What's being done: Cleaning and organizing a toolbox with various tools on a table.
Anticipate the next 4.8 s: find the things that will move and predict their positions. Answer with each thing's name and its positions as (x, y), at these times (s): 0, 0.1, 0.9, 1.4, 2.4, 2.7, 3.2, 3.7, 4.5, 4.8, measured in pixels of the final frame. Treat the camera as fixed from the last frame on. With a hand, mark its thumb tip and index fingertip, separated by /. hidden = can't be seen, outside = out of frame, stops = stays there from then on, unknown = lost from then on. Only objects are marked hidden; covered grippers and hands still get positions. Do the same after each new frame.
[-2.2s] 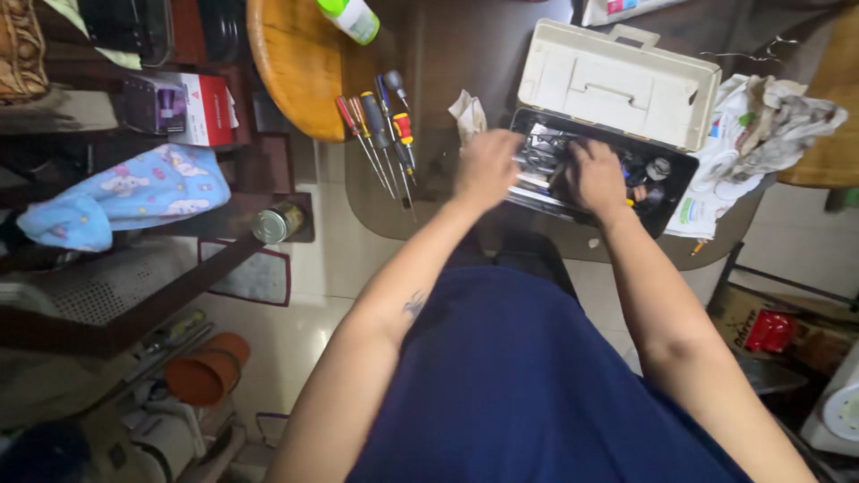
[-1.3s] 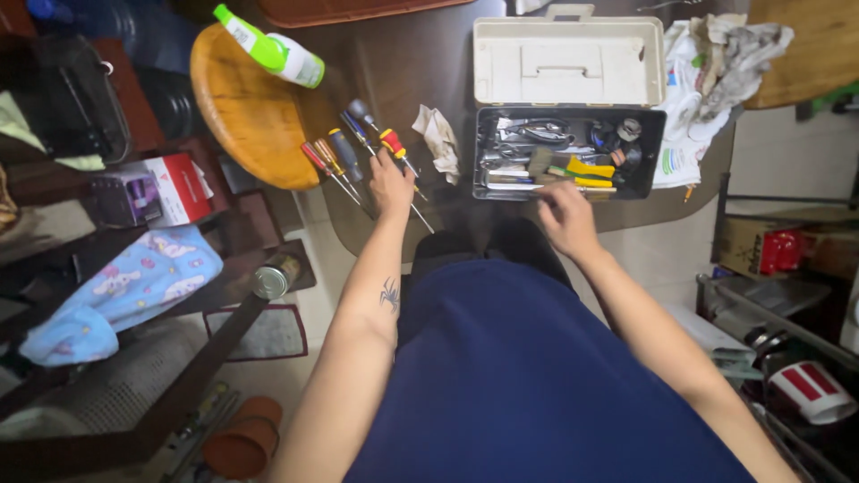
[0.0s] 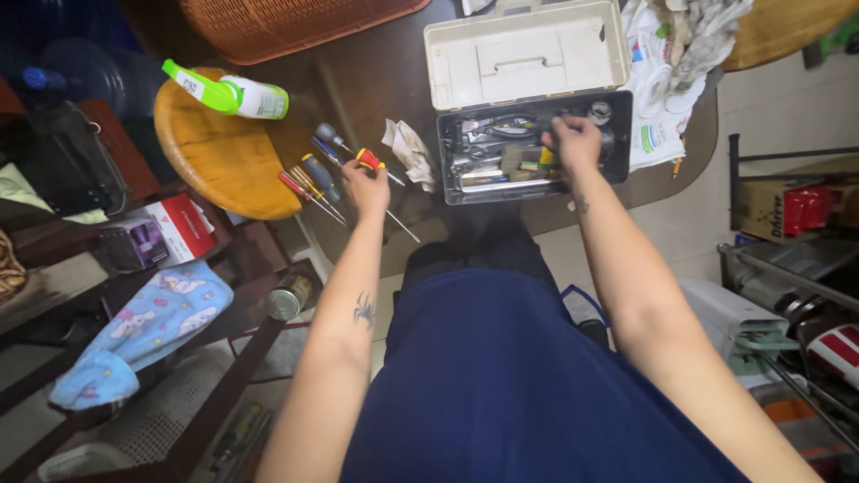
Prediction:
red and yellow screwdriver: (370, 161) (367, 163) (414, 149) (514, 175) (491, 175) stops
stubby dark screwdriver: (329, 134) (329, 134) (329, 134) (329, 134) (329, 134) (329, 134) (329, 134) (329, 134) (350, 116) (492, 148)
left hand: (382, 165)/(356, 160) (381, 166)/(354, 161) (412, 159)/(405, 140) (511, 182)/(514, 165) (489, 192)/(487, 182) (413, 205)/(409, 194) (377, 213)/(361, 205) (374, 195)/(366, 201) (359, 116)/(342, 102) (489, 161)/(493, 139)
right hand: (555, 119)/(561, 119) (547, 124)/(559, 118) (546, 142)/(543, 127) (582, 175)/(579, 160) (539, 162)/(536, 150) (514, 169)/(510, 161) (493, 173)/(497, 165) (508, 160)/(508, 153) (605, 186)/(606, 179) (588, 186)/(590, 177)

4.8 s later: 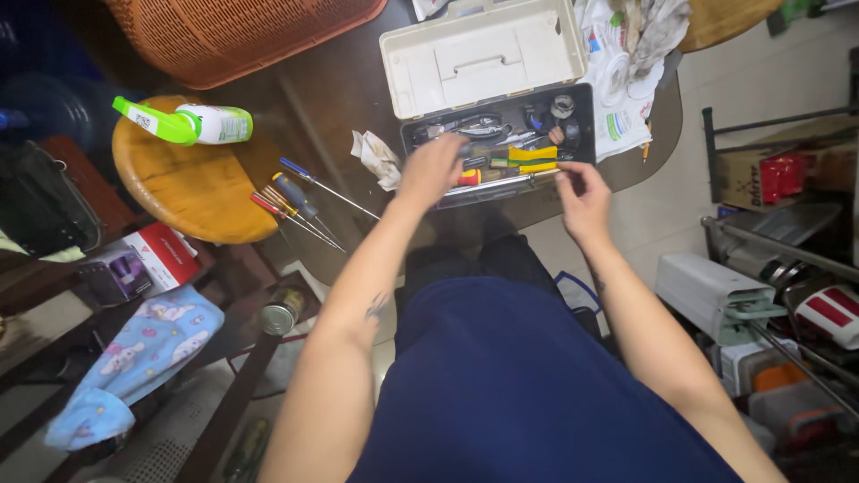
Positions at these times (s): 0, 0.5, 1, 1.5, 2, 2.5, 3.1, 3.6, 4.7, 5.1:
long blue-handled screwdriver: (337, 195) (337, 195) (327, 195) (491, 129) (517, 139) (509, 147) (506, 145) (494, 118) stops
left hand: (459, 160)/(460, 138) (389, 170)/(381, 155) (348, 201)/(344, 206) (446, 182)/(450, 167) (469, 167)/(480, 149) (465, 171)/(464, 170) (457, 177)/(458, 168) (439, 151)/(441, 133) (329, 250)/(299, 260) (321, 221)/(276, 239)
right hand: (559, 175)/(560, 166) (528, 160)/(527, 154) (491, 157)/(489, 152) (610, 100)/(598, 93) (575, 135)/(569, 117) (555, 143)/(571, 130) (564, 134)/(566, 124) (563, 120)/(569, 113) (545, 143)/(534, 122) (470, 207)/(459, 198)

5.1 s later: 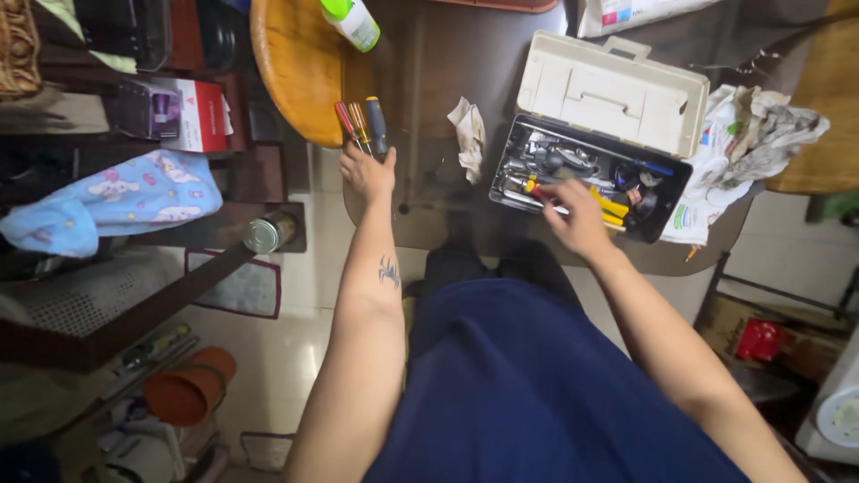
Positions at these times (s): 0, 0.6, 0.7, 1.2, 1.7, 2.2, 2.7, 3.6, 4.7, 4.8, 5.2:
gray screwdriver with yellow cap: (376, 122) (389, 117) (386, 115) (447, 141) (547, 193) (678, 211) (601, 181) (600, 176) (583, 166) (587, 167) (589, 173)
pair of red and amber screwdrivers: (350, 119) (369, 105) (369, 106) (471, 131) (541, 164) (475, 67) (494, 135) (513, 146) (509, 150) (512, 149) (555, 171)
left hand: (393, 150)/(347, 141) (395, 137)/(367, 125) (394, 133)/(370, 127) (466, 171)/(462, 179) (524, 221)/(538, 170) (483, 95)/(490, 85) (503, 163)/(499, 157) (516, 171)/(507, 152) (514, 175)/(508, 156) (516, 176)/(508, 159) (539, 185)/(538, 169)
right hand: (546, 204)/(541, 191) (526, 216)/(526, 206) (523, 215)/(523, 206) (488, 186)/(492, 168) (537, 193)/(544, 180) (729, 211)/(737, 208) (641, 176)/(647, 175) (640, 201)/(636, 175) (636, 193)/(626, 170) (642, 195)/(645, 174) (660, 205)/(672, 175)

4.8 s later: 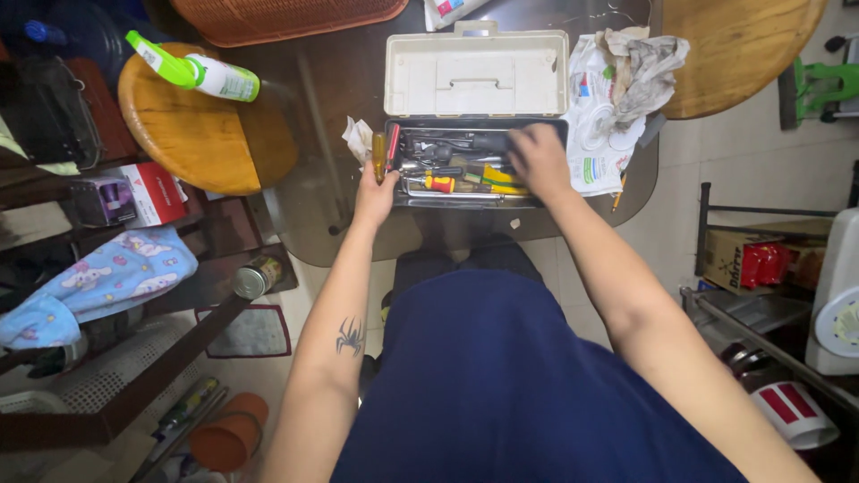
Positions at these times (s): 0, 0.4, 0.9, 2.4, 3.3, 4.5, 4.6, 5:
toolbox with cream lid: (476, 119) (476, 119) (476, 119) (476, 119) (476, 119) (487, 113) (483, 111) (460, 112)
pair of red and amber screwdrivers: (385, 149) (427, 158) (494, 165) (491, 164) (503, 158) stops
orange pencil: (617, 197) (617, 197) (617, 197) (617, 197) (631, 187) (536, 186) (525, 180) (525, 180)
left hand: (397, 173)/(388, 158) (416, 176)/(414, 161) (473, 171)/(483, 158) (448, 170)/(452, 163) (477, 179)/(485, 167) (420, 146)/(415, 132) (381, 149)/(375, 138) (357, 177)/(359, 151)
right hand: (514, 159)/(506, 139) (529, 164)/(527, 134) (516, 180)/(514, 146) (509, 179)/(507, 162) (633, 192)/(644, 189) (574, 176)/(586, 145) (570, 171)/(578, 140) (542, 171)/(556, 131)

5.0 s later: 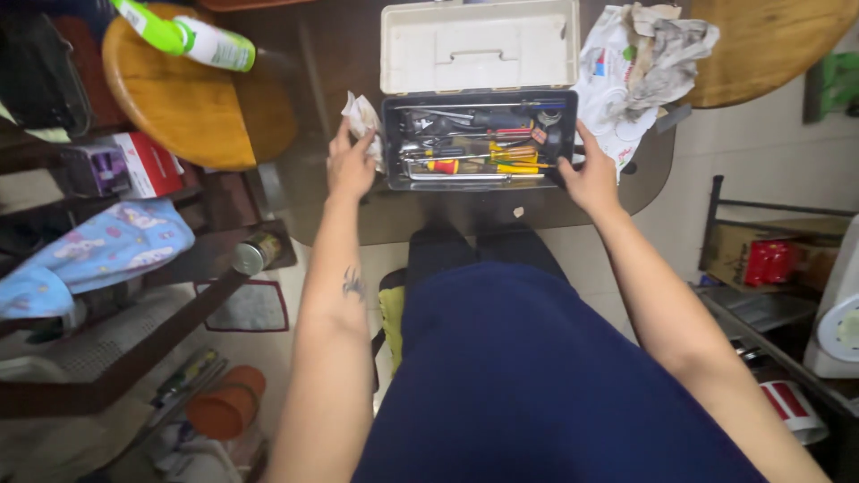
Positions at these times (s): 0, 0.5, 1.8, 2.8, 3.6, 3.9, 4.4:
toolbox with cream lid: (479, 94) (482, 94) (422, 87) (422, 87) (422, 87) (422, 87) (397, 81)
crumpled dirty wipe: (362, 123) (354, 205) (519, 210) (576, 145) stops
bent metal wire: hidden hidden hidden outside (457, 71) (404, 110) (382, 111)
flat gray strip: (672, 118) (672, 118) (672, 118) (672, 118) (695, 137) (685, 122) hidden
left hand: (369, 156)/(372, 130) (350, 211)/(347, 209) (510, 212)/(513, 209) outside (463, 87)/(469, 79) (428, 125)/(438, 106) (384, 131)/(385, 106)
right hand: (561, 161)/(580, 120) (549, 171)/(559, 132) (567, 205)/(569, 195) (731, 145)/(740, 136) (720, 135)/(746, 114) (692, 111)/(704, 96) (482, 162)/(476, 140)

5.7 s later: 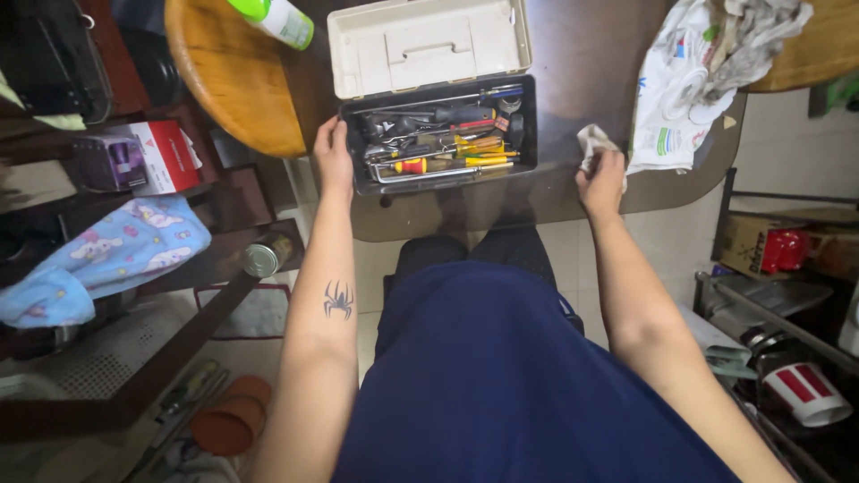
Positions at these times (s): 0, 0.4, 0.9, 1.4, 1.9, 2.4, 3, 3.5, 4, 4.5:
crumpled dirty wipe: (596, 146) (553, 132) (541, 120) (535, 90) (538, 158) (548, 126) (529, 78) (531, 60) (356, 98) (387, 86)
left hand: (340, 123)/(342, 116) (342, 129)/(343, 118) (337, 126)/(336, 109) (349, 130)/(343, 108) (346, 128)/(340, 106) (350, 134)/(335, 110) (349, 135)/(337, 112) (350, 136)/(336, 111) (349, 144)/(336, 122) (347, 144)/(334, 119)
right hand: (581, 171)/(596, 145) (558, 136)/(557, 131) (539, 149)/(532, 128) (543, 109)/(522, 97) (558, 163)/(532, 153) (557, 146)/(539, 134) (533, 99)/(546, 94) (519, 88)/(524, 71) (389, 121)/(372, 108) (406, 103)/(402, 94)

